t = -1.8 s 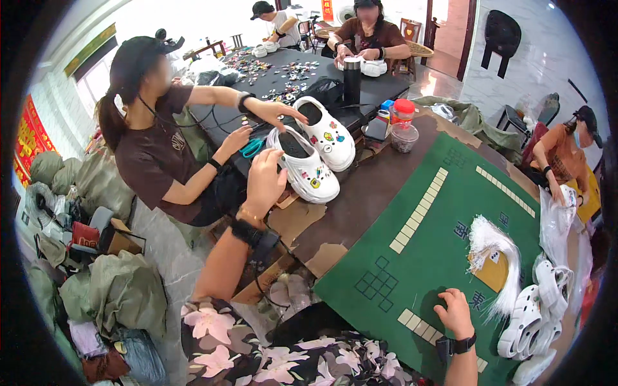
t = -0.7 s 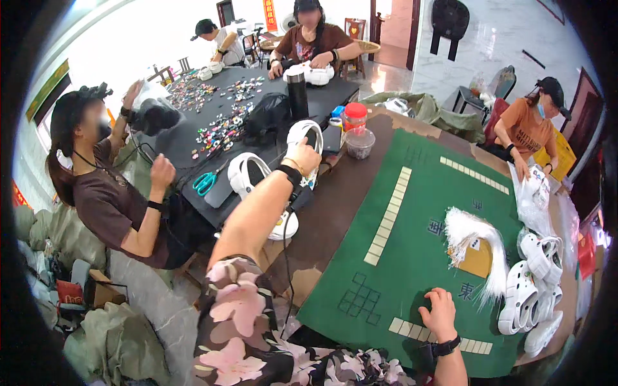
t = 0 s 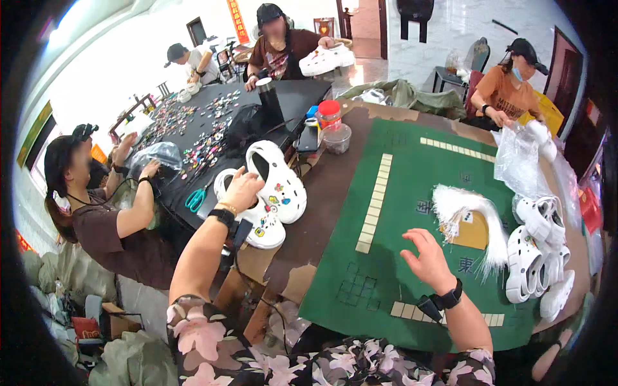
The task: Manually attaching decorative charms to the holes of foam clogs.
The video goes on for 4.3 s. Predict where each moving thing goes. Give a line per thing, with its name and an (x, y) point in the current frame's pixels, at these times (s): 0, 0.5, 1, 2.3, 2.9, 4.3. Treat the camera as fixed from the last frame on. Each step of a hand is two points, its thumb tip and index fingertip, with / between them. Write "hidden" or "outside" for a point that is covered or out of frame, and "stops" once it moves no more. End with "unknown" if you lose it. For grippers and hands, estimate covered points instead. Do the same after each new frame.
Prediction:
white clog with blue, yellow and red charms: (277, 180) (319, 220) (344, 235) (335, 234) (332, 234) (367, 255)
white clog with red bow and yellow charms: (251, 212) (347, 262) (382, 271) (362, 259) (360, 260) (405, 258)
white clog with blue and orange charms: (320, 64) (320, 64) (320, 64) (414, 175) (369, 161) (370, 161)
white clog with pink charms: (338, 56) (338, 56) (338, 56) (441, 189) (395, 168) (398, 171)
clear plastic bag: hidden hidden hidden (336, 51) hidden (468, 196)
left hand: (252, 195)/(259, 189) (315, 232)/(304, 229) (339, 257)/(326, 245) (342, 269)/(332, 246) (343, 271)/(333, 248) (361, 280)/(354, 269)

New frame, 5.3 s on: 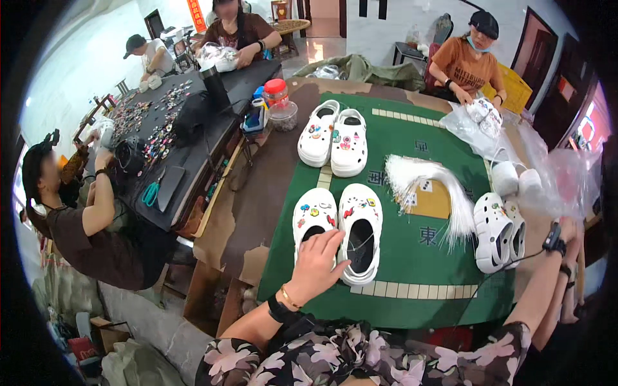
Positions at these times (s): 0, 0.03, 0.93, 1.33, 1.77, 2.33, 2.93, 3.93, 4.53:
clear plastic bag: (558, 183) (559, 183) (536, 250) (536, 250) (536, 250) (536, 250) hidden hidden hidden
thin white plastic tag string: (359, 246) (359, 246) (354, 250) (336, 245) (343, 261) (334, 256) (337, 256) (335, 258) (332, 259)
left hand: (344, 261)/(341, 235) (347, 261)/(344, 234) (306, 254)/(303, 255) (326, 253)/(322, 232) (343, 261)/(347, 250) (253, 167)/(239, 141) (245, 175)/(246, 163) (297, 268)/(295, 271) (328, 269)/(325, 253)
right hand: (544, 169)/(547, 159) (545, 169)/(548, 160) (363, 255)/(361, 248) (344, 248)/(345, 244) (350, 259)/(346, 256) (343, 256)/(339, 253) stops

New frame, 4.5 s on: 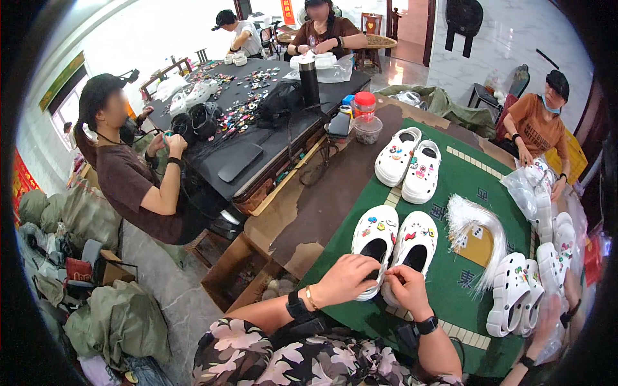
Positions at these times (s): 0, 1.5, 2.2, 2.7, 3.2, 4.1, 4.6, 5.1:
black rectangular power bank: (340, 124) (333, 147) (291, 184) (290, 172) (290, 171) (291, 164) (293, 159) (289, 167)
black cable: (317, 164) (331, 184) (326, 189) (333, 178) (329, 170) stops
left hand: (374, 282)/(378, 266) (326, 161)/(330, 165) (287, 195)/(294, 199) (307, 194)/(298, 181) (303, 185)/(302, 183) (295, 181)/(296, 172) (298, 180)/(304, 167) (305, 180)/(309, 167)

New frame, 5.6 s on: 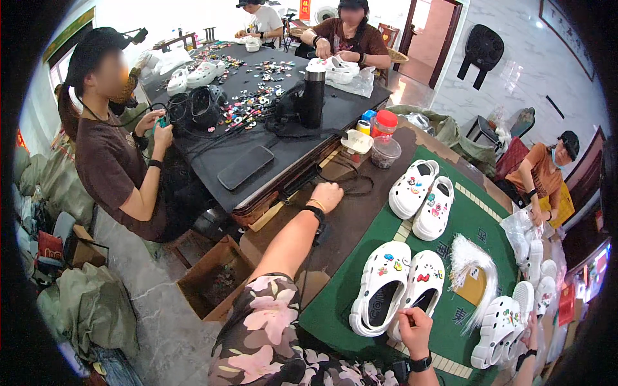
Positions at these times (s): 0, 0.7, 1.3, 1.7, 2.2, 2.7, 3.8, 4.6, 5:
white clog with blue, yellow and red charms: (380, 288) (380, 288) (380, 288) (383, 286) (373, 279) (372, 294) (393, 302) (400, 303) (388, 299)
black cable: (348, 179) (332, 180) (355, 184) stops
thin white plastic tag string: (399, 313) (399, 311) (395, 308) (404, 308) (365, 335) (364, 349) (397, 355) (453, 292) (460, 321)
left hand: (335, 198)/(336, 189) (301, 187)/(297, 179) (391, 308)/(404, 290) (377, 308)/(380, 300) (348, 300)/(351, 282) (347, 306)/(349, 298) (370, 336)/(380, 313) (397, 354)/(410, 349) (410, 333)/(414, 327)
right hand: (403, 313)/(402, 313) (399, 315)/(400, 314) (399, 313)/(400, 308) (402, 320)/(412, 309) (369, 325)/(379, 312) (373, 340)/(382, 330) (412, 342)/(432, 317) (452, 295)/(455, 294) (466, 324)/(465, 316)

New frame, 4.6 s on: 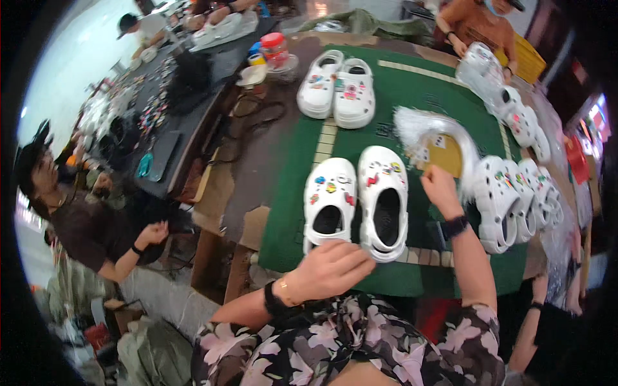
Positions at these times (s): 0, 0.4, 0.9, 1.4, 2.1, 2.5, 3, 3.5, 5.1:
thin white plastic tag string: (423, 174) (439, 204) (505, 208) (349, 262) (344, 226) (344, 216) (373, 218) (375, 281) (369, 204)
left hand: (360, 267)/(368, 259) (372, 237)/(374, 229) (330, 232)/(330, 213) (325, 231)/(329, 207) (340, 218)/(343, 215) (338, 203)/(338, 196) (290, 184)/(293, 177) (377, 251)/(380, 239) (352, 180)/(357, 200)
right hand: (424, 177)/(426, 175) (449, 206)/(443, 196) (517, 210)/(517, 206) (352, 266)/(356, 256) (344, 231)/(351, 228) (356, 232)/(355, 226) (450, 197)/(449, 192) (399, 285)/(395, 281) (381, 203)/(383, 199)

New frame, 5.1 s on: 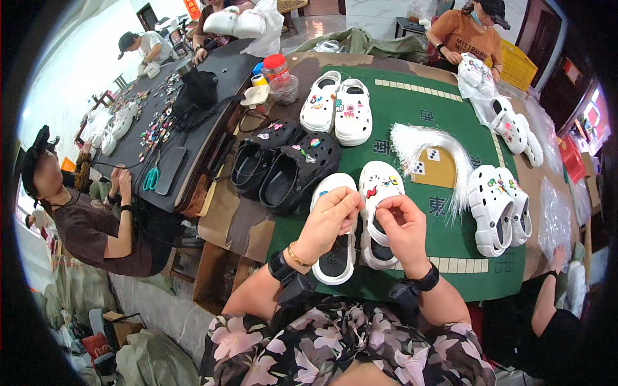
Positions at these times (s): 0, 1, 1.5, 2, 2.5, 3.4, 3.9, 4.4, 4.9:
left hand: (352, 191)/(357, 209) (348, 201)/(356, 218) (348, 201)/(353, 222) (346, 202)/(348, 225) (350, 206)/(353, 223) unknown
right hand: (379, 211)/(381, 208) (368, 210)/(369, 206) (368, 213)/(367, 210) (368, 211)/(369, 208) (367, 217)/(366, 213) (363, 219)/(365, 215) stops

